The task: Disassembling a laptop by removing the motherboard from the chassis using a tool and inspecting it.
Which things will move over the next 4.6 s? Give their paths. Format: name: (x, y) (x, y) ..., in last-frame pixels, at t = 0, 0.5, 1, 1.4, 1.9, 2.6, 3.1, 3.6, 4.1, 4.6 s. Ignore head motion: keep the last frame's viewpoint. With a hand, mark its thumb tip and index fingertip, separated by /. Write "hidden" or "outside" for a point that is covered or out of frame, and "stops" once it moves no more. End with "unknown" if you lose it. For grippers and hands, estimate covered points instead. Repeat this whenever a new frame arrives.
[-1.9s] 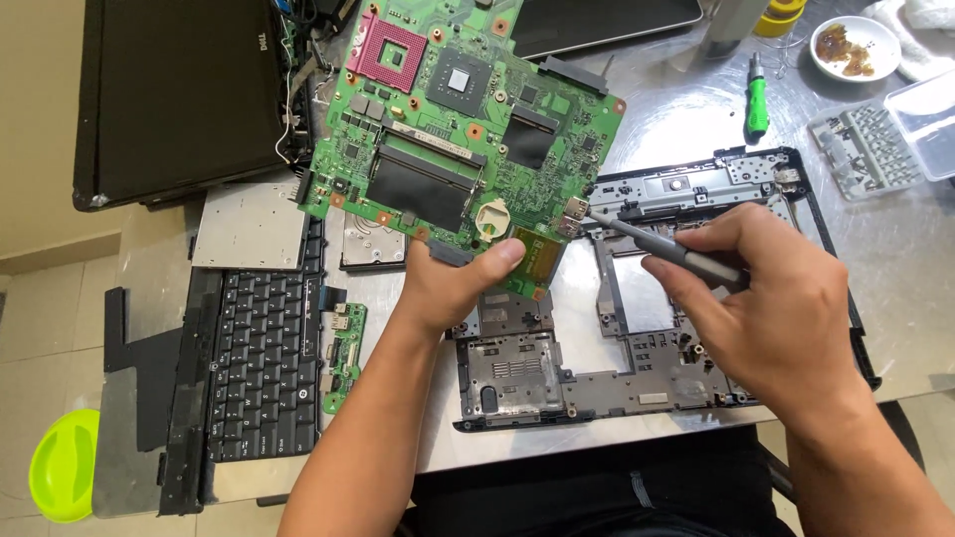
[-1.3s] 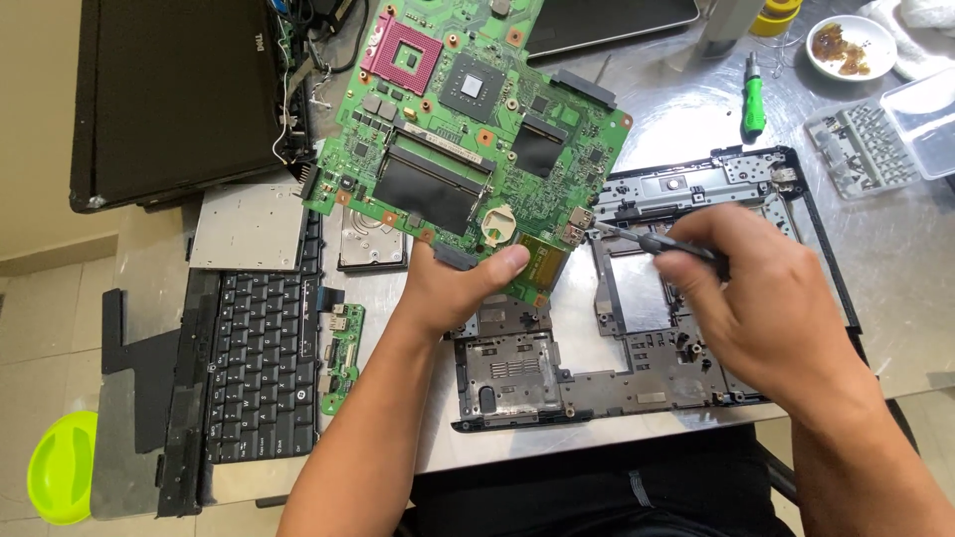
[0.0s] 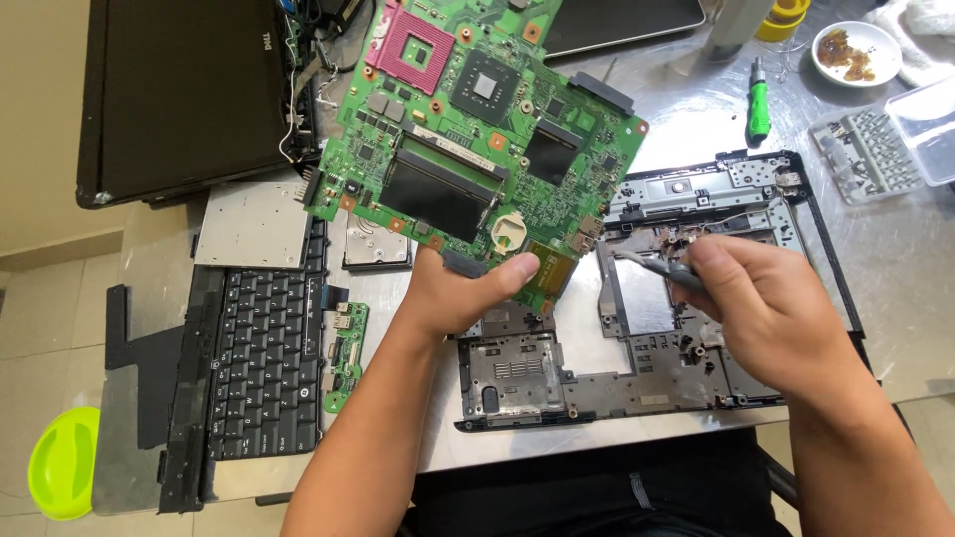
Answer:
green laptop motherboard: (476, 139) (491, 145) (483, 143) (509, 166) (518, 188) (568, 233) (583, 247) (529, 170) (543, 164) (543, 166)
gray pry tool: (691, 279) (690, 273) (783, 213) (778, 231) (769, 224) (794, 241) (794, 237) (806, 240) (833, 259) (849, 327)
left hand: (530, 263)/(515, 253) (460, 242)/(501, 255) (537, 281)/(518, 245) (543, 294)/(516, 302) (527, 276)/(553, 275) (576, 274)/(555, 290) (570, 274)/(549, 259) (580, 305)/(566, 276) (488, 259)/(543, 265) (490, 248)/(556, 235)
right hand: (696, 244)/(705, 303) (693, 274)/(683, 267) (730, 231)/(708, 247) (673, 278)/(723, 284) (658, 267)/(717, 273) (663, 250)/(737, 265) (665, 252)/(736, 262) (698, 257)/(747, 268) (706, 269)/(757, 289) (678, 262)/(757, 305)

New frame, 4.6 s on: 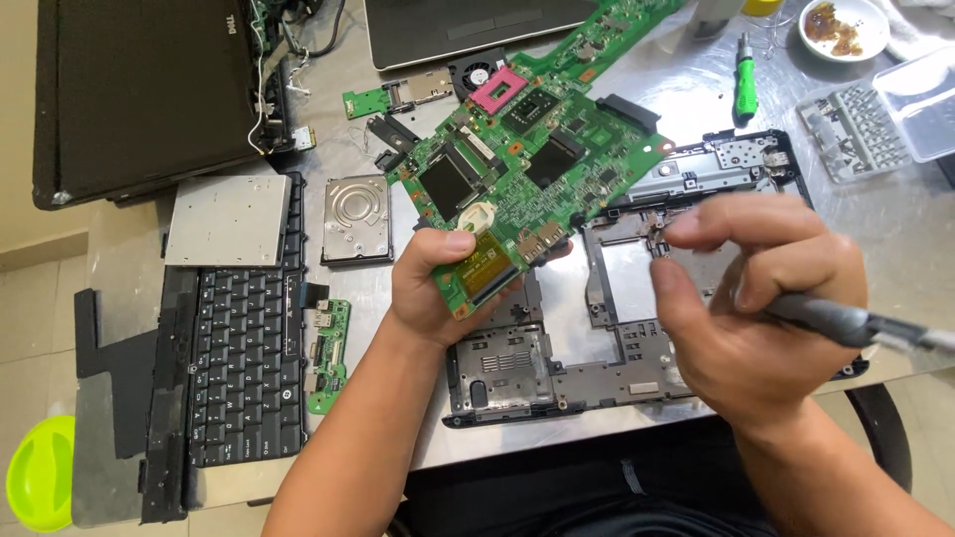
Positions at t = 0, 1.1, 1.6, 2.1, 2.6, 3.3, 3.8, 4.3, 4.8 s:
green laptop motherboard: (518, 154) (528, 163) (531, 164) (512, 150) (508, 162) (514, 163) (516, 157) (525, 191) (506, 213)
gray pry tool: (836, 321) (742, 261) (850, 268) (792, 210) (743, 243) (869, 290) (734, 345) (879, 203) (739, 319)
left hand: (464, 243)/(534, 227) (477, 243)/(537, 228) (492, 262)/(534, 228) (540, 283)/(530, 245) (557, 291)/(543, 249) (535, 295)/(526, 257) (518, 286)/(512, 246) (461, 288)/(486, 276) (409, 284)/(538, 238)
right hand: (658, 254)/(740, 299) (595, 228)/(681, 263) (660, 227)/(749, 253) (680, 248)/(732, 243) (627, 271)/(686, 270) (753, 255)/(780, 272) (693, 312)/(698, 300) (912, 215)/(847, 196) (752, 344)/(789, 281)

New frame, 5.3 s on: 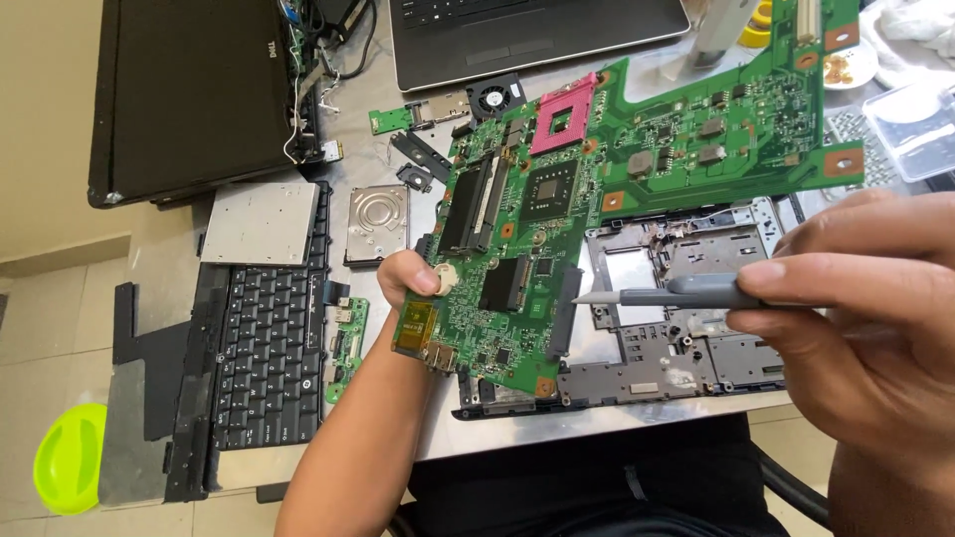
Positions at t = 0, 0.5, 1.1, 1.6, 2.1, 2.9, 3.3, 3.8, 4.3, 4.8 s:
green laptop motherboard: (522, 224) (524, 222) (541, 214) (533, 212) (518, 215) (532, 223) (494, 163) (512, 165) (503, 165) (517, 167)
gray pry tool: (713, 292) (717, 286) (742, 263) (822, 251) (720, 260) (739, 270) (785, 230) (713, 216) (666, 198) (666, 203)
left hand: (426, 286)/(431, 311) (425, 285)/(439, 299) (459, 277)/(471, 281) (446, 272)/(460, 288) (423, 283)/(429, 283) (444, 280)/(442, 292) (457, 253)/(474, 259) (561, 245)/(548, 236) (569, 262)/(535, 324) (573, 264)/(540, 320)
right hand: (737, 309)/(764, 265) (736, 291)/(761, 274) (762, 275)/(752, 241) (837, 275)/(816, 232) (735, 275)/(753, 234) (758, 287)/(750, 252) (839, 226)/(785, 224) (707, 230)/(709, 193) (658, 204)/(665, 174) (656, 202)/(658, 178)

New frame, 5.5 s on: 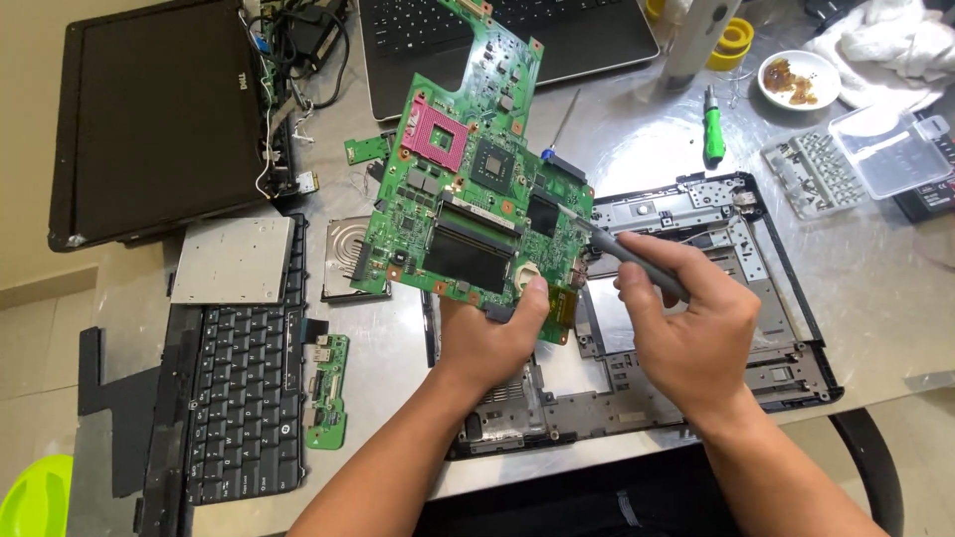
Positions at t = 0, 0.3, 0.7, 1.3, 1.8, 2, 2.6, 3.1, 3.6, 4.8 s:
green laptop motherboard: (485, 197) (484, 197) (485, 196) (493, 201) (499, 204) (500, 203) (509, 207) stops
gray pry tool: (628, 258) (623, 262) (606, 269) (611, 264) (613, 267) (614, 272) (635, 260) (636, 264) (640, 274) (658, 262)
left hand: (547, 288)/(515, 352) (545, 282)/(547, 304) (548, 290)/(545, 306) (550, 291)/(525, 245) (556, 295)/(527, 244) (545, 302)/(520, 254) (553, 317)/(536, 276) (554, 331)/(540, 294) (550, 323)/(530, 283) (548, 311)/(541, 295)
right hand: (629, 263)/(628, 234) (614, 267)/(614, 240) (599, 273)/(598, 246) (605, 265)/(599, 242) (616, 273)/(606, 254) (615, 273)/(603, 255) (637, 271)/(626, 258) (641, 267)/(628, 256) (650, 275)/(638, 265) (666, 277)/(665, 264)

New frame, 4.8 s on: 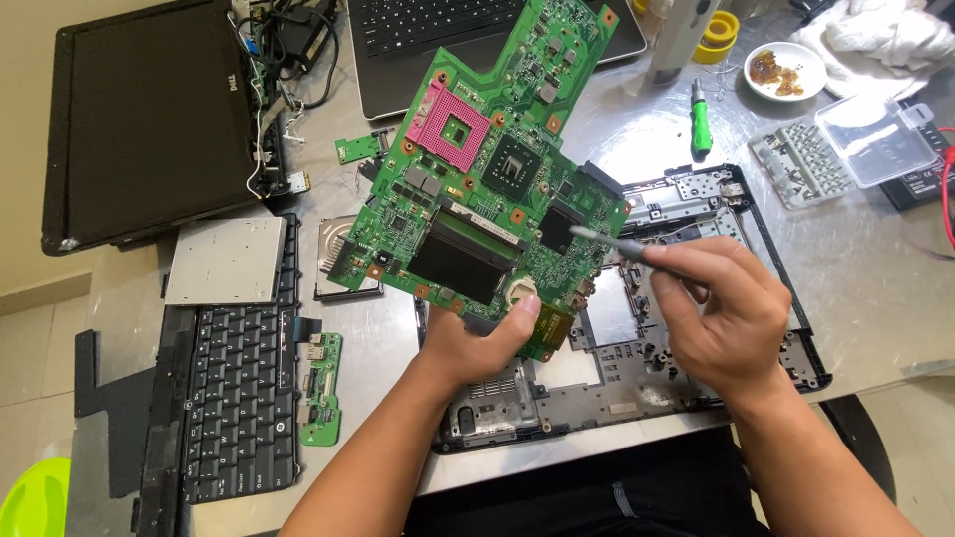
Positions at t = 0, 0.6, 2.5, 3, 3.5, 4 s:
green laptop motherboard: (500, 207) (526, 221) (499, 284) (527, 282) (544, 290) (555, 292)
gray pry tool: (645, 255) (627, 244) (636, 323) (617, 306) (623, 302) (629, 295)
left hand: (538, 306)/(533, 291) (554, 321)/(547, 294) (533, 335)/(516, 310) (544, 345)/(541, 293) (539, 336)/(530, 276) (536, 320)/(533, 306)
right hand: (653, 270)/(652, 257) (636, 255)/(632, 235) (664, 330)/(670, 302) (646, 278)/(627, 302) (644, 291)/(633, 290) (645, 287)/(632, 275)

